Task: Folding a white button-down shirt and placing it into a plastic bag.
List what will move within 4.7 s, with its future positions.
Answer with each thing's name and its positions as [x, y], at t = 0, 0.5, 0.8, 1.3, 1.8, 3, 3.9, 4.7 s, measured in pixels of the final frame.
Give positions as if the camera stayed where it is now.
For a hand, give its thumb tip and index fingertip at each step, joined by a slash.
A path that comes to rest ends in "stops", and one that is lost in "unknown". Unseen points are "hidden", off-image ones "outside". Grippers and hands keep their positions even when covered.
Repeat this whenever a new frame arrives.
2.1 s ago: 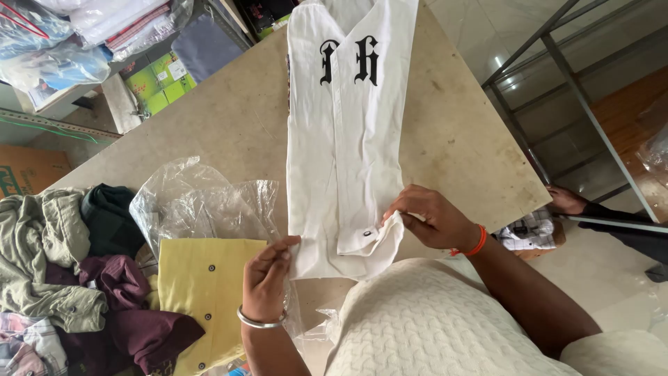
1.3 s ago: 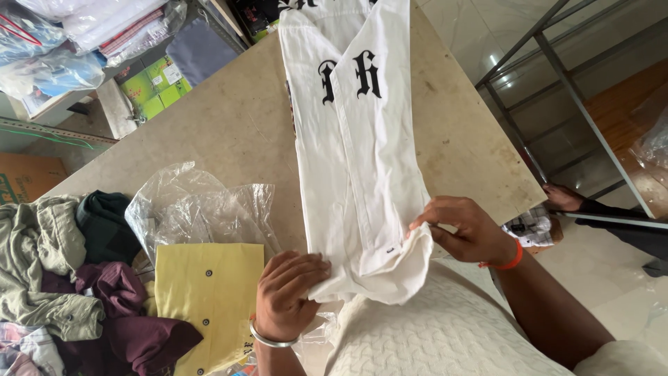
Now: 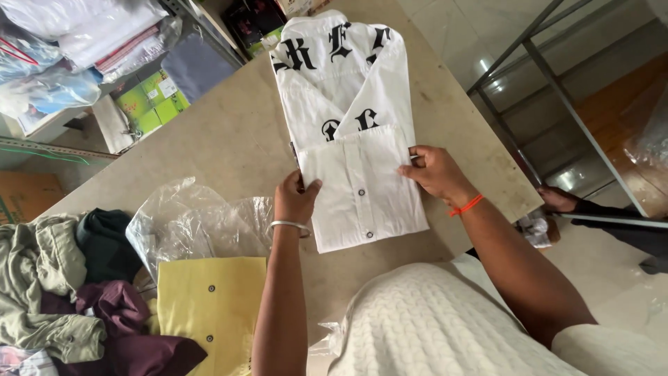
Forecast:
white button-down shirt with black lettering: [351, 136] [348, 126] [345, 124] [342, 115] [338, 113] [341, 174] [337, 152] [339, 156]
left hand: [318, 182]/[314, 177] [314, 173]/[308, 168] [309, 168]/[299, 162] [313, 158]/[293, 138] [337, 144]/[324, 117] [343, 192]/[322, 166] [337, 140]/[316, 113] [334, 141]/[314, 116]
right hand: [400, 171]/[401, 160] [400, 161]/[401, 156] [402, 152]/[403, 149] [398, 141]/[409, 104] [347, 142]/[350, 110] [356, 192]/[352, 164] [351, 147]/[347, 118] [351, 226]/[340, 184]

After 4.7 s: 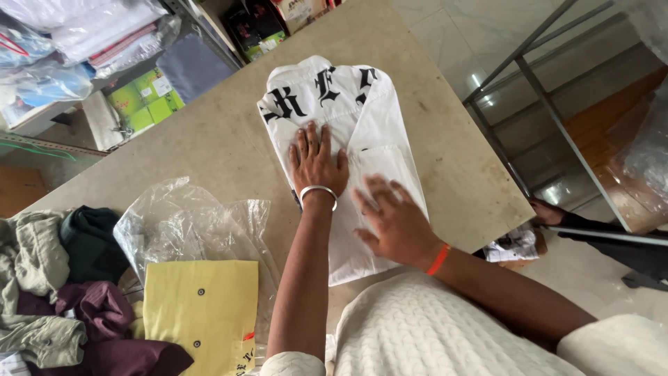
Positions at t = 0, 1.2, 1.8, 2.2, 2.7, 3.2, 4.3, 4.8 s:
right hand: [358, 238]/[348, 196] [356, 231]/[350, 187] [363, 204]/[365, 163] [368, 274]/[340, 236] [365, 195]/[364, 159] [501, 288]/[489, 303] [443, 253]/[441, 230] [438, 243]/[438, 219]

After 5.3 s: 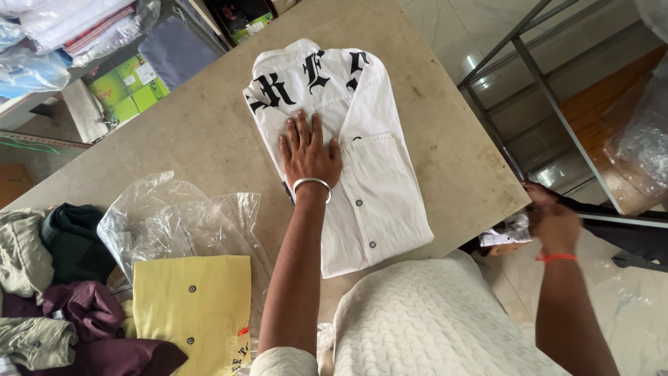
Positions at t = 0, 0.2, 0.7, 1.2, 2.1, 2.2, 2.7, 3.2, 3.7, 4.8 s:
right hand: [544, 206]/[535, 212] [595, 197]/[589, 191] [464, 160]/[449, 181] [361, 129]/[368, 151] [322, 335]/[342, 311] [322, 333]/[340, 314] [319, 278]/[325, 281] [367, 139]/[379, 156] [387, 145]/[394, 164] [368, 174]/[381, 189]

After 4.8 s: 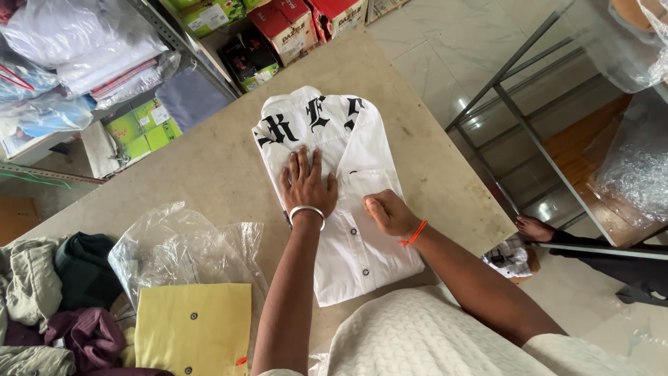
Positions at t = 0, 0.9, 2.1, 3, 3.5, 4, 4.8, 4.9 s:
white button-down shirt with black lettering: [340, 191] [340, 189] [341, 188] [335, 180] [333, 177] [334, 178] [340, 183] [342, 182]
left hand: [331, 175]/[315, 149] [331, 175]/[315, 149] [330, 173]/[316, 149] [320, 274]/[303, 254] [314, 272]/[301, 262] [319, 276]/[306, 262] [318, 290]/[329, 275] [320, 292]/[328, 276]
right hand: [366, 200]/[379, 214] [366, 200]/[379, 213] [365, 200]/[379, 213] [380, 183]/[386, 200] [414, 207]/[423, 210] [433, 267]/[404, 231] [433, 260]/[410, 256] [434, 259]/[412, 258]

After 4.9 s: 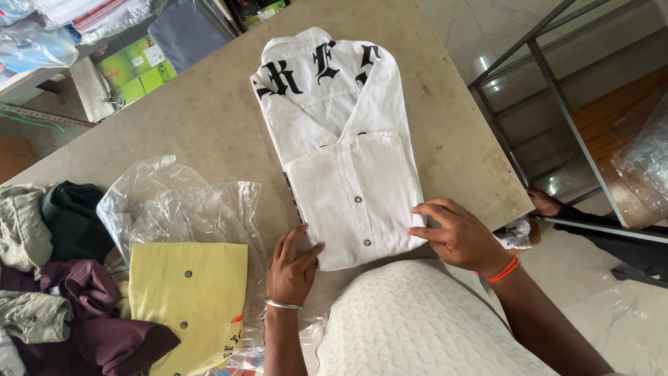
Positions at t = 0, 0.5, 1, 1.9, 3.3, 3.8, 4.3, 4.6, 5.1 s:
white button-down shirt with black lettering: [342, 148] [350, 179] [362, 199] [333, 146] [332, 157] [335, 160] stops
left hand: [312, 260]/[322, 245] [301, 271]/[316, 265] [303, 274]/[315, 260] [275, 148]/[279, 144] [341, 184]/[317, 154] [341, 187]/[317, 157] [341, 186]/[318, 157] [323, 178]/[309, 157] [280, 133]/[265, 134]
right hand: [432, 236]/[410, 232] [456, 244]/[431, 242] [460, 237]/[441, 226] [366, 82]/[362, 73] [359, 152]/[367, 114] [370, 144]/[379, 111] [365, 124]/[378, 112] [374, 123]/[377, 119] [375, 125]/[378, 120]

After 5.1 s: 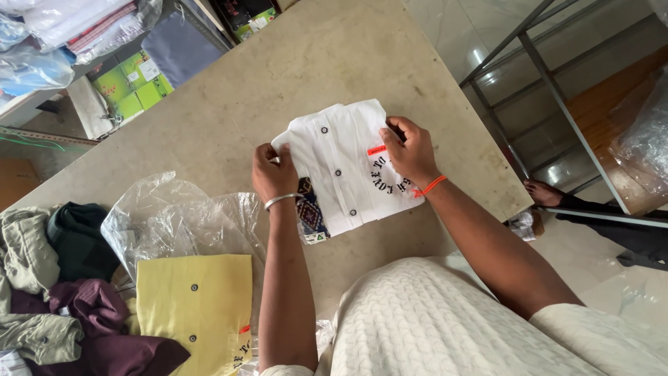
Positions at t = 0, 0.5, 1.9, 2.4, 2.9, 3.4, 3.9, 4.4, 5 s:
left hand: [288, 144]/[273, 146] [279, 145]/[267, 143] [287, 174]/[282, 175] [289, 175]/[283, 175] [289, 176]/[285, 175] [289, 179]/[284, 178] [288, 178]/[284, 177] [290, 179]/[285, 178] [289, 178]/[279, 175]
right hand: [383, 130]/[385, 124] [381, 133]/[384, 126] [380, 134]/[388, 127] [370, 132]/[382, 139] [388, 129]/[398, 118] [412, 185]/[415, 187] [383, 148]/[395, 135] [385, 150]/[384, 150] [350, 161]/[357, 124]

